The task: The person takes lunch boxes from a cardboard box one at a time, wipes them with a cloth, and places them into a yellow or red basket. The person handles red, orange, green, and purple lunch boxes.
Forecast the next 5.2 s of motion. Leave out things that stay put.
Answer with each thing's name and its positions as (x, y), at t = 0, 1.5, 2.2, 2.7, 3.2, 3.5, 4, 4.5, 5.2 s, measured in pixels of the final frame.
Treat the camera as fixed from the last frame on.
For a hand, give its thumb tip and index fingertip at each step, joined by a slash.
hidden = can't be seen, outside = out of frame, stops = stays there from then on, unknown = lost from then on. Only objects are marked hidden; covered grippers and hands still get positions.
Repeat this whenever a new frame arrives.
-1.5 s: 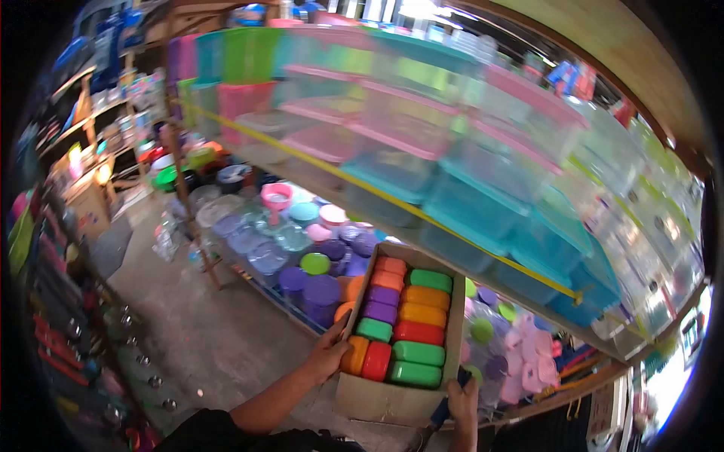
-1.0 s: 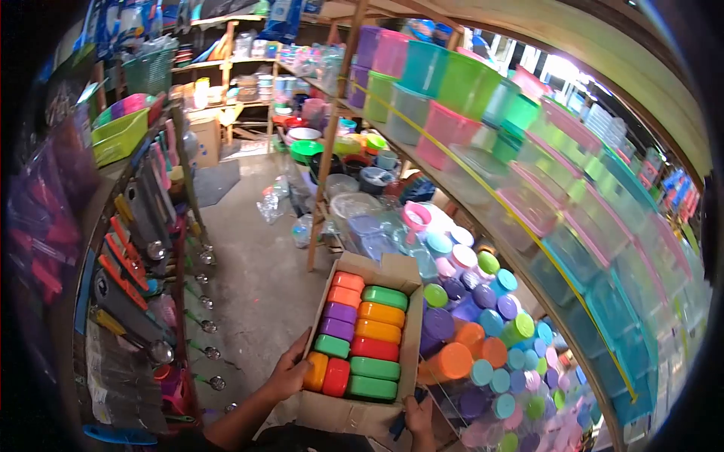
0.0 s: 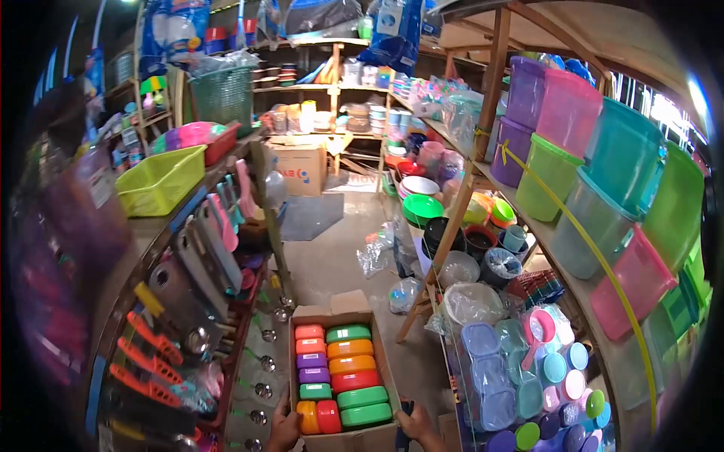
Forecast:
open cardboard box of lunch boxes: (342, 376) (460, 305) (461, 301) stops
dark blue cloth: (405, 420) (451, 332) (452, 305) (444, 312) (451, 281) (445, 290) (448, 292) (466, 305) (416, 297)
red lunch box: (328, 416) (452, 279) (454, 271) (450, 271) (451, 274) (451, 276) (458, 259) (466, 277) (411, 291)
red lunch box: (355, 381) (472, 308) stops
orange lunch box: (352, 364) (484, 302) stops
left hand: (298, 417)/(290, 387) (450, 260)/(465, 255) (451, 256)/(467, 255) (451, 257)/(465, 258) (442, 274)/(459, 276) (448, 279)/(458, 274) (463, 259)/(472, 250) (458, 264)/(473, 271) (437, 290)/(420, 321)
right hand: (395, 415)/(396, 402) (466, 324)/(471, 325) (464, 299)/(474, 311) (457, 304)/(464, 318) (461, 274)/(472, 286) (457, 283)/(466, 295) (461, 286)/(467, 297) (464, 302)/(472, 319) (406, 277)/(426, 294)

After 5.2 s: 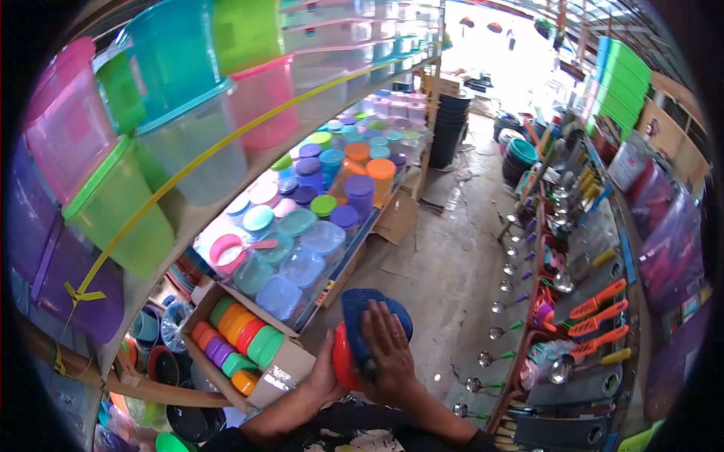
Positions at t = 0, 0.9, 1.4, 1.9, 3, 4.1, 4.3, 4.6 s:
dark blue cloth: (374, 322) (410, 378) (411, 371) (409, 352) (378, 363) outside outside hidden
red lunch box: (347, 356) (373, 350) (382, 366) (389, 380) (352, 344) (476, 440) outside hidden
left hand: (327, 328)/(363, 321) (339, 346)/(370, 327) (380, 350)/(404, 344) (376, 354)/(403, 353) (336, 357)/(378, 334) (459, 426)/(478, 428) outside unknown
right hand: (355, 362)/(366, 314) (397, 418)/(405, 382) (398, 417)/(386, 387) (396, 370)/(409, 338) (361, 401)/(376, 360) outside outside unknown

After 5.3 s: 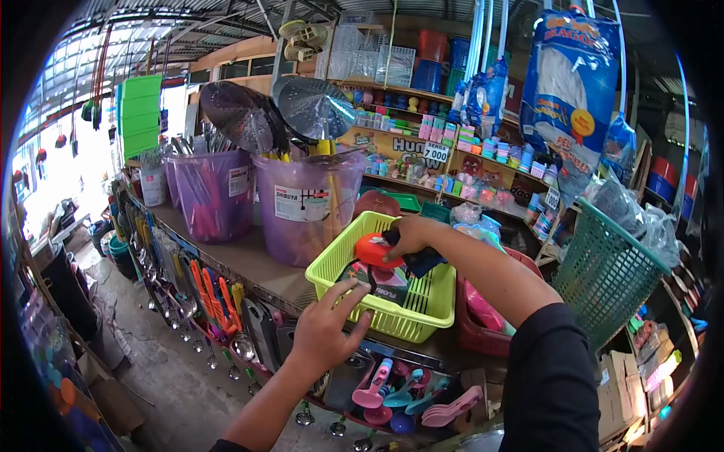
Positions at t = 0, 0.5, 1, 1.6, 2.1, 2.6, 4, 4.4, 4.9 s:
dark blue cloth: (416, 255) (413, 260) (409, 251) (416, 262) (403, 255) (396, 249) (392, 250) (395, 247) (406, 216)
left hand: (368, 316)/(367, 290) (365, 317)/(365, 288) (365, 321)/(362, 284) (348, 290)/(351, 273) (352, 301)/(357, 276) (333, 282)/(333, 278) (382, 282)/(349, 290) (382, 287)/(365, 296) (361, 260)/(355, 264)
right hand: (389, 261)/(397, 234) (396, 265)/(401, 246) (391, 258)/(399, 227) (396, 272)/(405, 242) (383, 263)/(392, 243) (380, 252)/(386, 233) (385, 250)/(387, 231) (387, 263)/(391, 235) (388, 234)/(403, 205)

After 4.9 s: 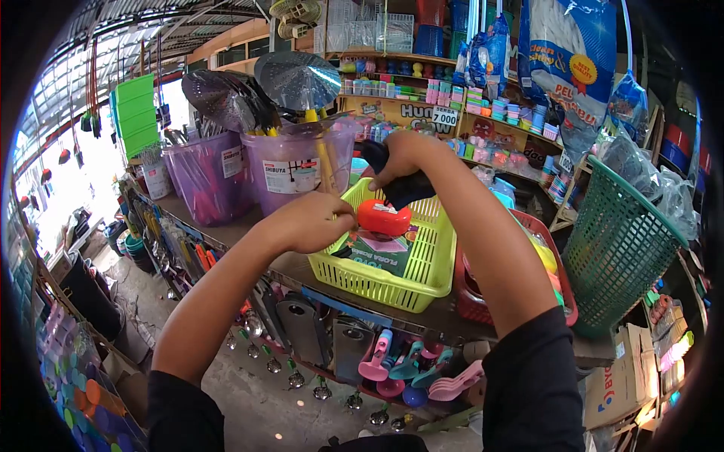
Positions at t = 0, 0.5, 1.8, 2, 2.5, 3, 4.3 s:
dark blue cloth: (398, 179) (274, 339) outside outside outside outside outside
left hand: (349, 228)/(346, 232) (270, 365)/(262, 331) outside outside unknown
right hand: (379, 199)/(396, 168) (249, 364)/(267, 331) outside outside outside outside outside

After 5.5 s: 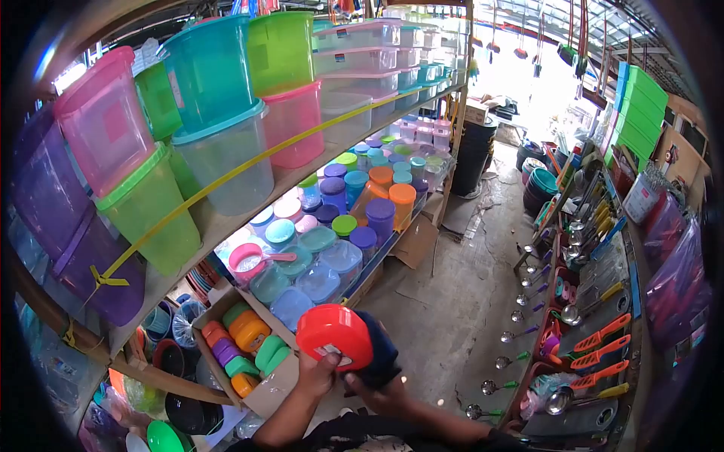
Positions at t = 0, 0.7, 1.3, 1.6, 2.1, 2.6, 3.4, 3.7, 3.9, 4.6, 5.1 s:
dark blue cloth: (378, 350) (382, 353) (387, 347) (404, 364) (450, 437) hidden hidden hidden hidden hidden (464, 404)
red lunch box: (335, 337) (354, 357) (366, 360) (383, 344) (441, 401) hidden hidden hidden hidden hidden hidden
left hand: (337, 356)/(336, 327) (319, 336)/(355, 320) (356, 331)/(382, 327) (367, 320)/(394, 325) (424, 379)/(433, 369) unknown
right hand: (346, 377)/(364, 328) (369, 384)/(386, 338) (371, 388)/(384, 337) (383, 386)/(392, 357) (428, 443)/(471, 430) unknown

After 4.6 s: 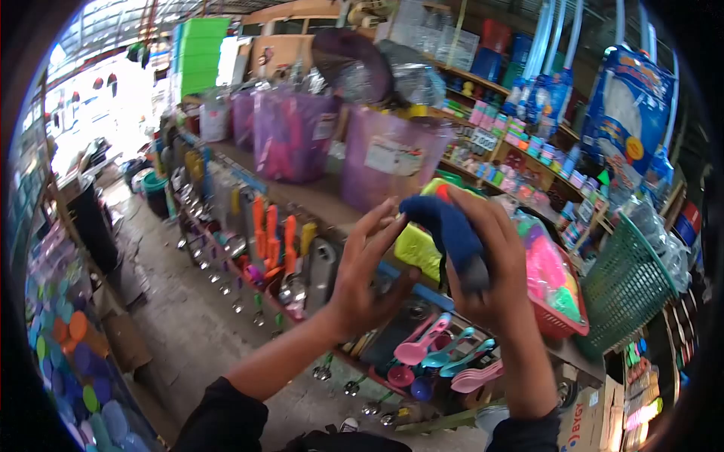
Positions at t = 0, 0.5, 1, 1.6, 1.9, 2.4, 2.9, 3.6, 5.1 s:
dark blue cloth: (452, 235) (244, 382) (215, 427) outside outside outside (169, 440) (202, 451) (172, 449)
left hand: (415, 267)/(402, 220) (223, 378)/(217, 371) outside unknown
right hand: (447, 264)/(455, 191) (258, 399)/(240, 375) (206, 404)/(204, 417) outside (211, 451)/outside outside outside/(155, 428) outside outside

